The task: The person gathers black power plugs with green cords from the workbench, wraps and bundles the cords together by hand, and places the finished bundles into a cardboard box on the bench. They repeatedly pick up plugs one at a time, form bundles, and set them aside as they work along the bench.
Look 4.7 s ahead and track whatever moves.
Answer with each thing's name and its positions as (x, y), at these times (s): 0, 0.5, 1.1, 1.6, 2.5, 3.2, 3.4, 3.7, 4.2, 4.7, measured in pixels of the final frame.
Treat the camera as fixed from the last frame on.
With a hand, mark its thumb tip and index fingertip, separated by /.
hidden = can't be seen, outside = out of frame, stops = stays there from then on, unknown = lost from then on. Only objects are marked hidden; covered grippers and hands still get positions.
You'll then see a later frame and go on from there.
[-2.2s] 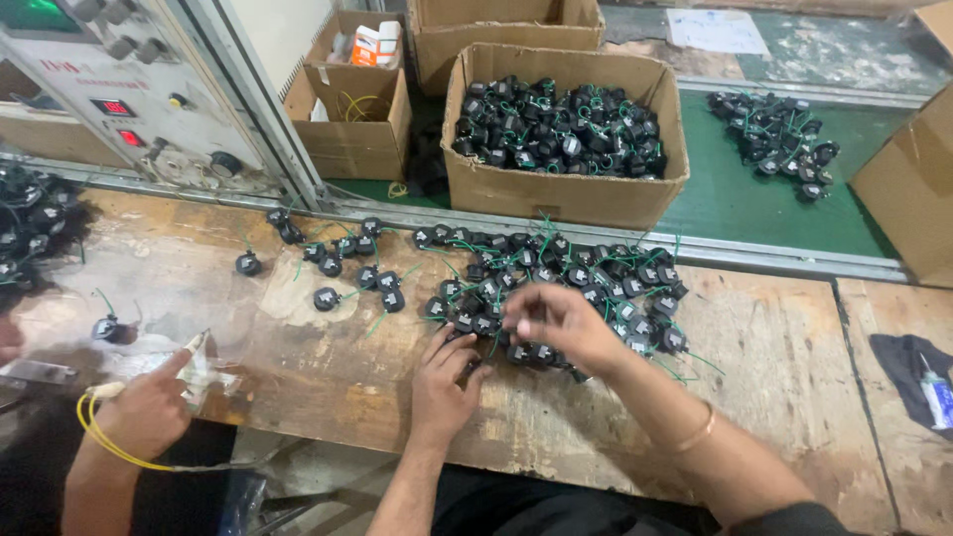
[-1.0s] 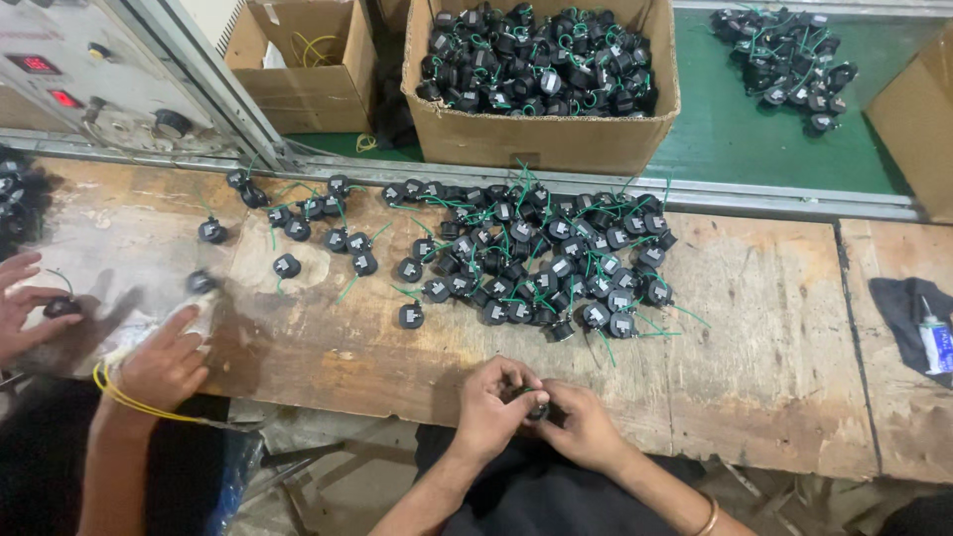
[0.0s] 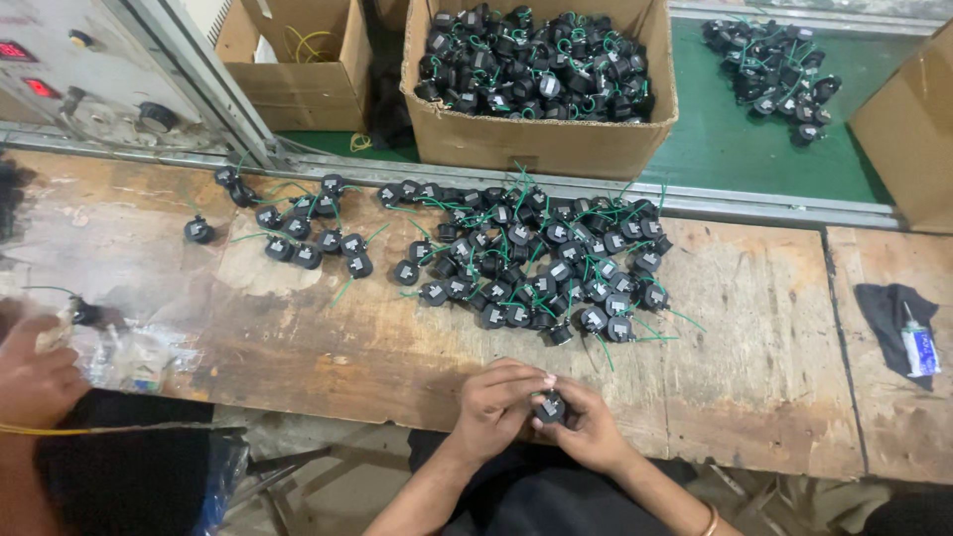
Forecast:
bundle of black plugs with green cords: (549, 408) (548, 413) (560, 392) (554, 403) (573, 400) (557, 406) (559, 407) (580, 390) (569, 382) (572, 390)
left hand: (538, 397)/(549, 382) (507, 378)/(497, 361) (462, 349)/(462, 339) (541, 409)/(535, 396) (431, 312)/(434, 301) (528, 407)/(515, 394) (536, 388)/(517, 383) (477, 296)/(468, 273) (484, 346)/(479, 327) (526, 386)/(534, 378)
right hand: (535, 423)/(534, 394) (530, 423)/(536, 402) (540, 413)/(543, 370) (530, 423)/(536, 393) (541, 412)/(550, 382) (533, 421)/(535, 389) (536, 421)/(537, 391) (590, 397)/(569, 362) (580, 392)/(560, 354) (569, 399)/(564, 367)

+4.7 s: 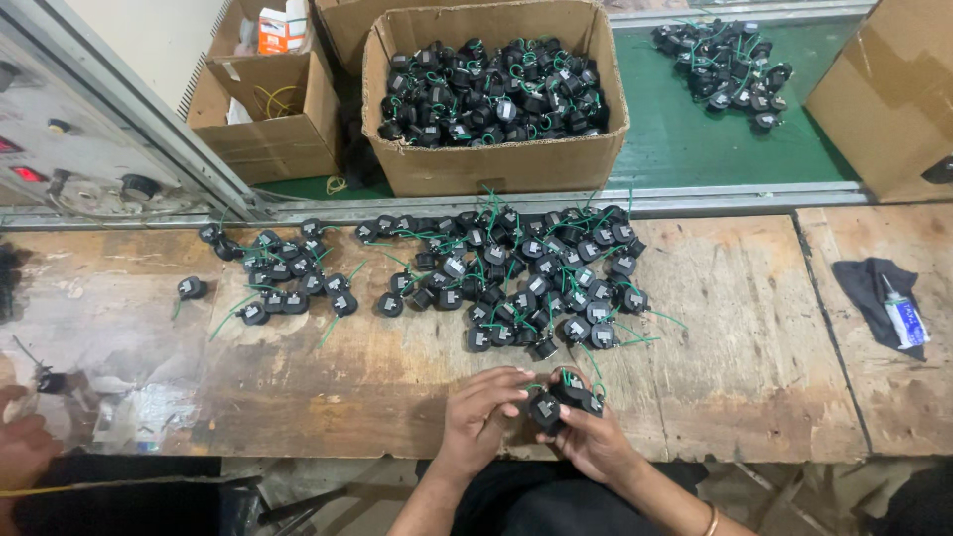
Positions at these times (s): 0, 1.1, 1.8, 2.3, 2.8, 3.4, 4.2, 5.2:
bundle of black plugs with green cords: (564, 402) (562, 391) (567, 392) (568, 390) (548, 406) (544, 403) stops
left hand: (517, 404)/(522, 395) (448, 308)/(447, 297) (534, 402)/(535, 390) (538, 382)/(523, 377) (471, 350)/(468, 335) (410, 361)/(363, 339) (515, 391)/(519, 369) (412, 314)/(401, 297)
right hand: (564, 412)/(557, 380) (578, 392)/(558, 363) (559, 406)/(557, 363) (558, 406)/(562, 361) (552, 421)/(545, 374) (551, 408)/(539, 362) (552, 413)/(536, 356) (557, 424)/(547, 359)

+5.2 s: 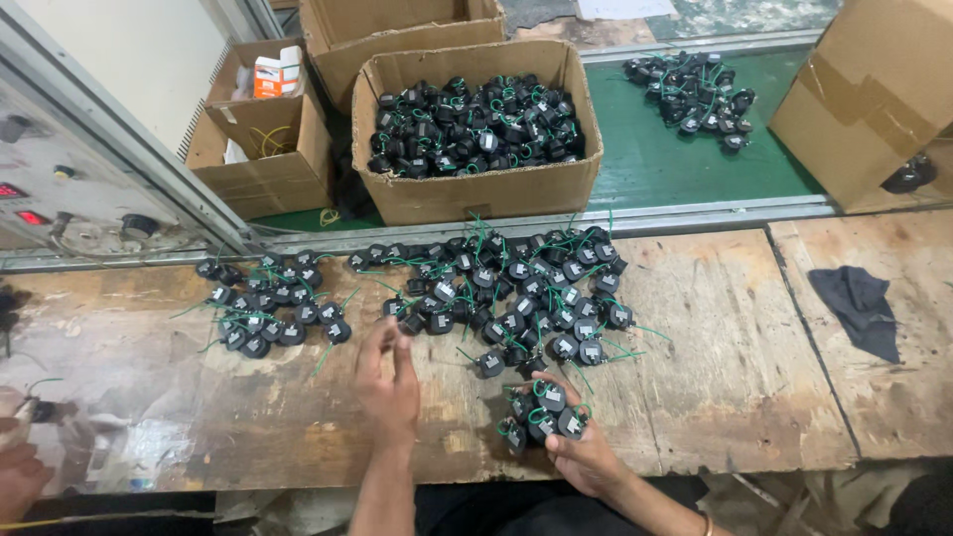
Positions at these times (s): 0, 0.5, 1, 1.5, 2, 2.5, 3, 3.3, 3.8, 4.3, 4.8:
bundle of black plugs with green cords: (541, 415) (540, 414) (554, 414) (553, 417) (554, 414) (563, 419) (546, 357) (497, 133) hidden hidden hidden
bundle of black plugs with green cords: hidden hidden hidden hidden hidden hidden hidden hidden hidden (491, 362) (533, 415)
left hand: (404, 338)/(393, 322) (428, 379)/(424, 375) (548, 400)/(550, 381) (544, 450)/(539, 425) (552, 422)/(539, 419) (547, 428)/(539, 410) (472, 373)/(455, 350) (472, 369)/(455, 348) (468, 366)/(451, 346) (483, 365)/(480, 345) (528, 393)/(531, 388)
right hand: (550, 442)/(538, 378) (549, 438)/(535, 375) (550, 441)/(537, 380) (558, 440)/(534, 381) (553, 451)/(536, 383) (574, 435)/(549, 377) (565, 374)/(547, 312) (498, 127)/(512, 75) (457, 238)/(448, 220) (529, 448)/(518, 440) (524, 433)/(510, 399)

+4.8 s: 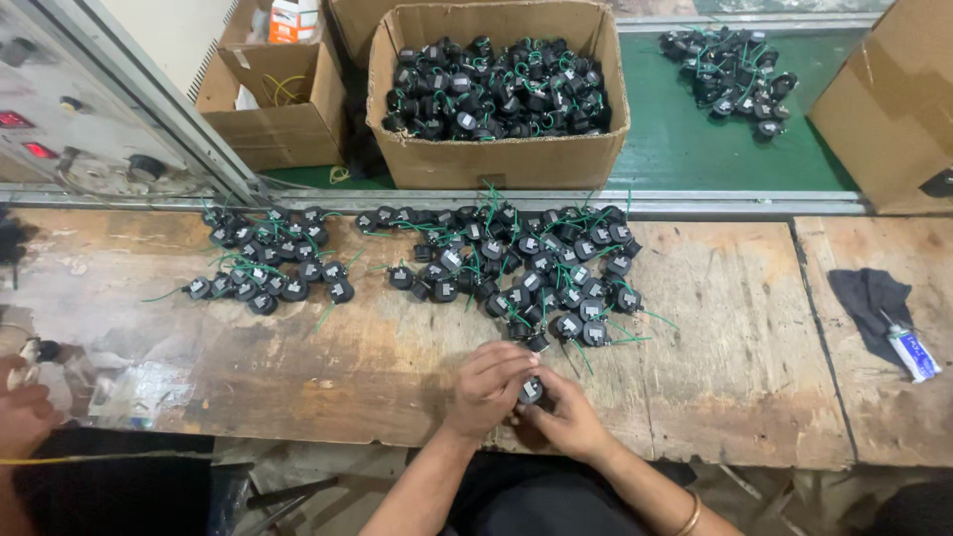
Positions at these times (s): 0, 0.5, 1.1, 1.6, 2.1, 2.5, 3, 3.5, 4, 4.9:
left hand: (528, 368)/(531, 363) (531, 381)/(522, 369) (517, 329)/(490, 294) (456, 350)/(450, 310) (535, 369)/(532, 341) (522, 390)/(512, 380) (409, 303)/(382, 280) (447, 349)/(430, 335) (440, 357)/(426, 337) (508, 408)/(513, 397)
right hand: (520, 407)/(509, 373) (520, 410)/(521, 388) (521, 410)/(520, 380) (521, 406)/(517, 368) (523, 408)/(520, 368) (519, 409)/(524, 374) (521, 409)/(527, 374) (520, 403)/(513, 399) (516, 405)/(512, 378) (520, 413)/(524, 384)

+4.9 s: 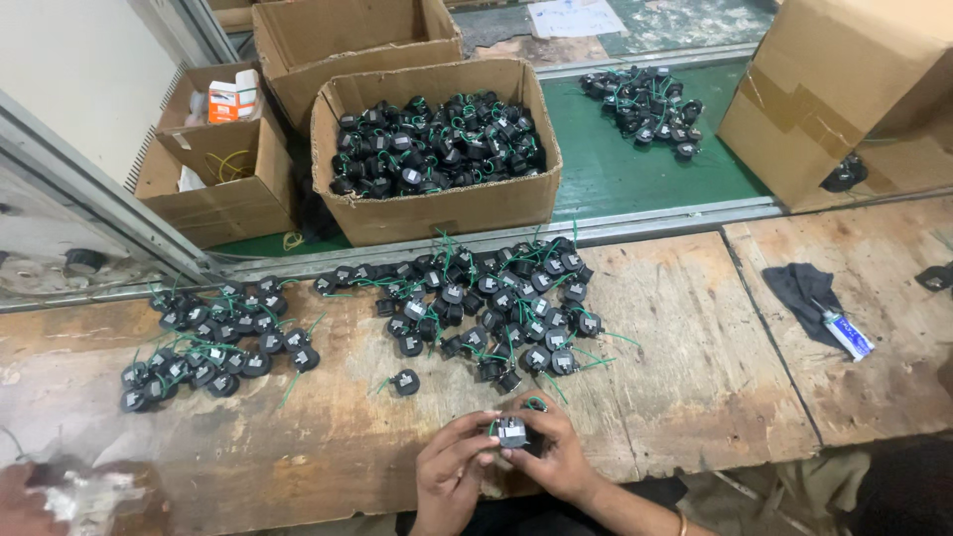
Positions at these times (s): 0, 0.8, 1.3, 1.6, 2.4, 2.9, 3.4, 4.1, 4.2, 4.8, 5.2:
bundle of black plugs with green cords: (518, 427) (523, 443) (524, 446) (522, 443) (524, 448) (533, 434) (527, 429) (530, 434) (531, 429) (532, 436) (498, 239)
black plug with green cord: (405, 383) (405, 383) (431, 430) (507, 443) (509, 450) (524, 434) hidden hidden hidden hidden hidden
left hand: (490, 452)/(493, 440) (408, 409)/(385, 376) (414, 410)/(410, 396) (490, 424)/(493, 415) (419, 350)/(391, 320) (413, 385)/(409, 371) (495, 416)/(494, 404) (490, 435)/(479, 424) (477, 433)/(477, 420) (503, 440)/(488, 435) (412, 402)/(400, 392)
right hand: (503, 455)/(503, 424) (493, 476)/(512, 458) (500, 471)/(491, 422) (500, 468)/(509, 420) (506, 476)/(507, 432) (525, 457)/(518, 419) (535, 442)/(515, 402) (527, 450)/(521, 413) (529, 441)/(522, 406) (524, 458)/(518, 420) (469, 256)/(487, 225)

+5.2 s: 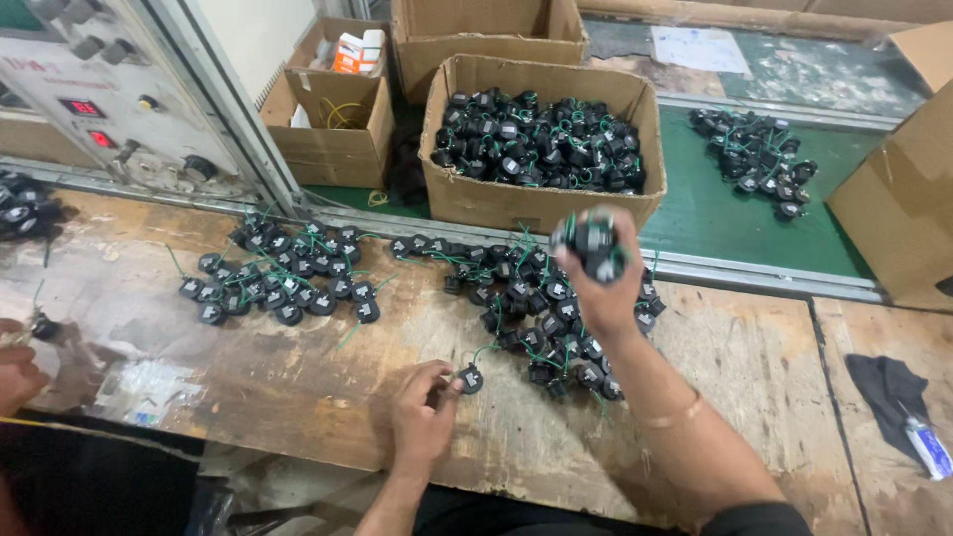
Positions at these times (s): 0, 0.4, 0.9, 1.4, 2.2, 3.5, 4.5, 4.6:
pile of black plugs with green cords: (283, 272) (283, 272) (283, 272) (295, 272) (440, 333) stops
black plug with green cord: hidden hidden hidden hidden hidden (417, 441) (515, 484) (517, 490)
left hand: (453, 381)/(444, 368) (454, 379)/(445, 366) (422, 368)/(409, 356) (291, 224)/(234, 215) (479, 304)/(446, 280) (432, 437)/(420, 418) (519, 471)/(504, 463) (508, 477)/(496, 462)
right hand: (558, 256)/(585, 231) (503, 209)/(509, 192) (521, 504)/(520, 489) (516, 489)/(516, 481) (510, 493)/(514, 484) (515, 485)/(514, 476) (501, 502)/(511, 479) (506, 503)/(509, 478)

